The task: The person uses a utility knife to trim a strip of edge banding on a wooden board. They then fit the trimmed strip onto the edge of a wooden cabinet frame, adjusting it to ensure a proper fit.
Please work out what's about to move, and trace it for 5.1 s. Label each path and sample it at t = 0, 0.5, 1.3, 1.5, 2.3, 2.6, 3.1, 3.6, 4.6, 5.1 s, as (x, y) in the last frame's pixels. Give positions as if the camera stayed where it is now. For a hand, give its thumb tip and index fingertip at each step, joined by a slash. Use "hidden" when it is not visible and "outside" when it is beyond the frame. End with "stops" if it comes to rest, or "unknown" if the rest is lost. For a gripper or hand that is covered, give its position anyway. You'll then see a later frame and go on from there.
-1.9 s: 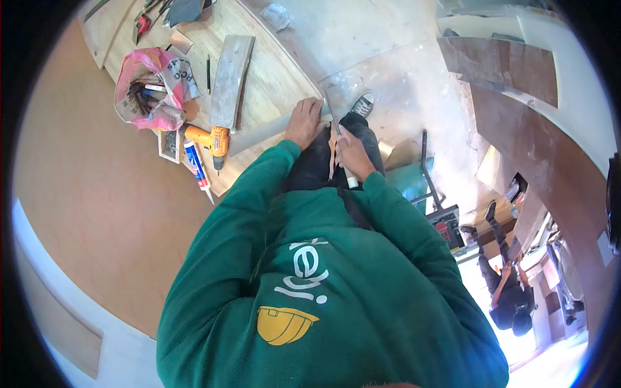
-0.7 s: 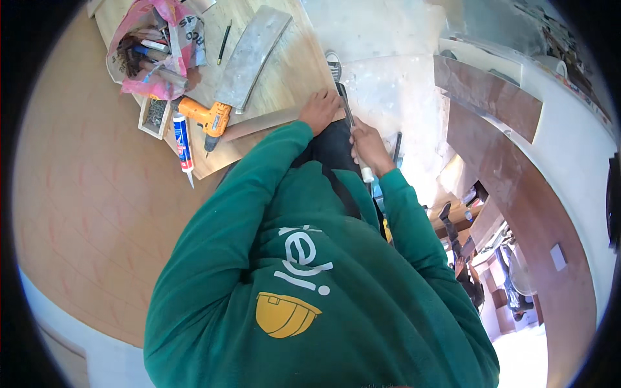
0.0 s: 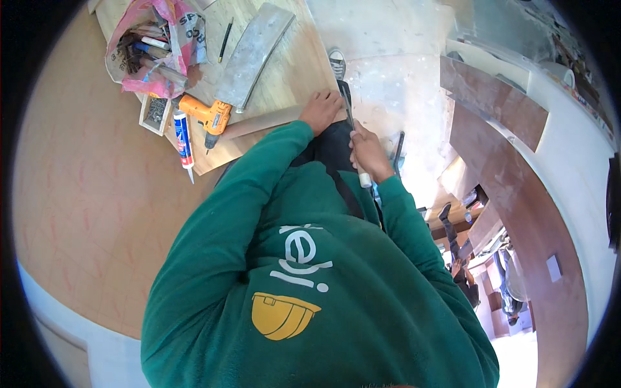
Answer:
metal file with wooden handle: (355, 137) (353, 124) (359, 139) (351, 126) (354, 130) (355, 136) (353, 125) (361, 139) (358, 140) (355, 135)

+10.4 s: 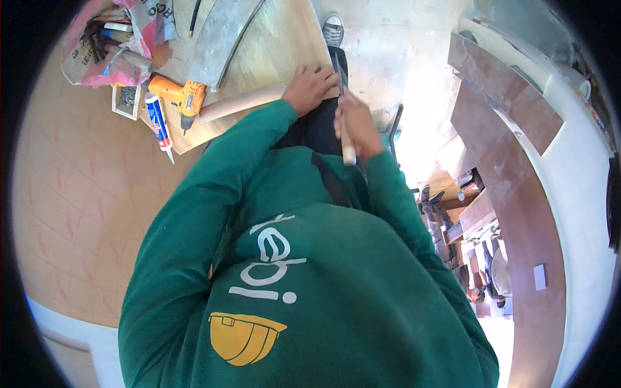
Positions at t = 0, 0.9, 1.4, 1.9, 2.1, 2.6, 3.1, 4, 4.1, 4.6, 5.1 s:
metallic edge banding strip: (268, 94) (268, 95) (269, 95) (268, 94) (268, 94) (267, 94) (267, 94) (266, 95) (266, 95) (254, 154) (240, 222)
metal file with wooden handle: (343, 110) (347, 118) (341, 101) (345, 115) (343, 108) (342, 108) (342, 111) (343, 92) (351, 92) (335, 59) (239, 42)
left hand: (328, 87)/(334, 80) (326, 88)/(333, 78) (327, 89)/(333, 79) (327, 88)/(333, 79) (327, 87)/(334, 79) (327, 89)/(333, 79) (326, 88)/(332, 78) (329, 88)/(333, 79) (328, 85)/(333, 77) (241, 91)/(263, 79) (178, 205)/(182, 180)
right hand: (342, 104)/(339, 93) (343, 103)/(340, 92) (340, 98)/(339, 87) (343, 107)/(339, 96) (341, 100)/(335, 90) (342, 98)/(334, 94) (341, 99)/(333, 96) (342, 83)/(334, 81) (351, 84)/(343, 83) (338, 69)/(331, 57) (241, 64)/(231, 52)

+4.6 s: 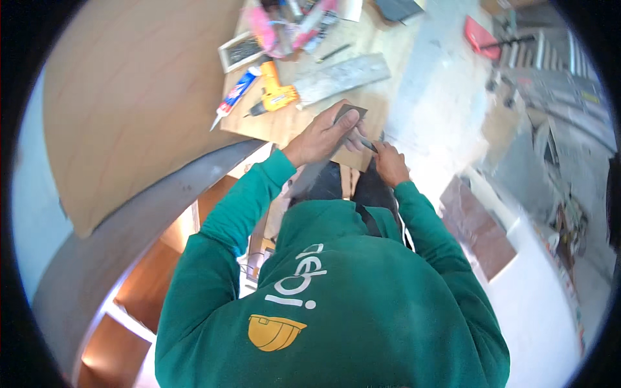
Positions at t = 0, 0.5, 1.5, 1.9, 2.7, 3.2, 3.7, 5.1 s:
metallic edge banding strip: (322, 158) (268, 196) (263, 219) (220, 214) (196, 221) stops
metal file with wooden handle: (376, 149) (343, 94) (338, 117) stops
left hand: (356, 119)/(359, 124) (260, 140)/(269, 131) (270, 209)/(239, 216) (220, 245)/(226, 234) (194, 247)/(202, 242) stops
right hand: (376, 155)/(376, 146) (337, 108)/(336, 96) (259, 164)/(258, 159) (215, 167)/(214, 162) (197, 184)/(194, 176) (194, 187)/(194, 180) (193, 194)/(191, 186) (203, 188)/(202, 185)

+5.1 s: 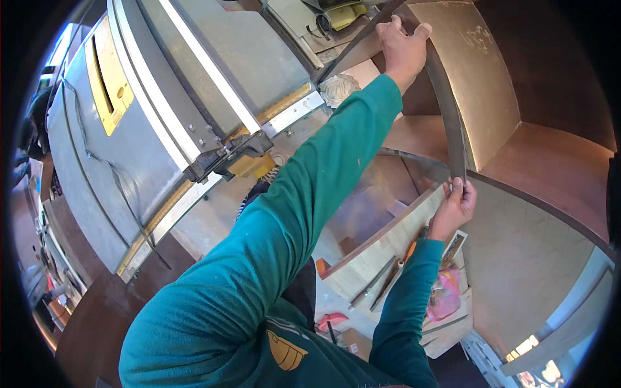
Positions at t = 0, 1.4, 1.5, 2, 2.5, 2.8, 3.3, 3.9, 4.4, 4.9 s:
metallic edge banding strip: (445, 95) (444, 84) (444, 85) (447, 96) (452, 103) (447, 92) (457, 112) (435, 178) (410, 254) (385, 264)
left hand: (428, 27)/(393, 20) (414, 11)/(413, 16) (414, 12)/(413, 16) (411, 6)/(398, 3) (473, 150)/(488, 148) (468, 150)/(482, 150) (466, 149)/(480, 149) (445, 193)/(438, 184) (408, 282)/(408, 273) (369, 287)/(373, 281)
right hand: (459, 179)/(460, 178) (467, 143)/(452, 136) (468, 143)/(453, 137) (462, 157)/(456, 172) (471, 160)/(474, 168) (468, 165)/(472, 164) (472, 166)/(471, 168) (365, 271)/(367, 264) (397, 298)/(394, 296) (353, 288)/(364, 287)

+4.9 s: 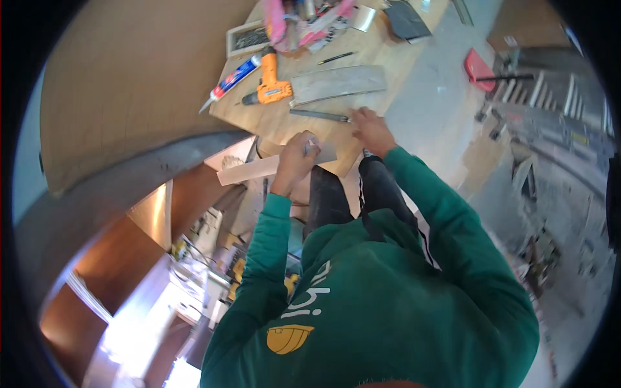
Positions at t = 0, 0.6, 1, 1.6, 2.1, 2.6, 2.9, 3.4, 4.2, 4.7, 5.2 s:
metallic edge banding strip: (275, 165) (311, 131) (314, 130) (309, 131) (307, 138) stops
metal file with wooden handle: (335, 117) (408, 192) (365, 155) (353, 176) (348, 184) (347, 195) (345, 196) (348, 186) (352, 178) (350, 185) (352, 203)
left hand: (319, 148)/(314, 143) (352, 166)/(363, 144) (348, 163)/(358, 142) (345, 156)/(352, 151) (343, 164)/(349, 160) (344, 165)/(351, 161) stops
right hand: (356, 130)/(353, 114) (399, 197)/(403, 196) (355, 151)/(359, 155) (360, 174)/(361, 166) (351, 178)/(356, 172) (346, 191)/(354, 183) (345, 190)/(353, 183) (348, 181)/(355, 173) (351, 179)/(356, 172) (351, 180)/(357, 172) (367, 180)/(374, 175)

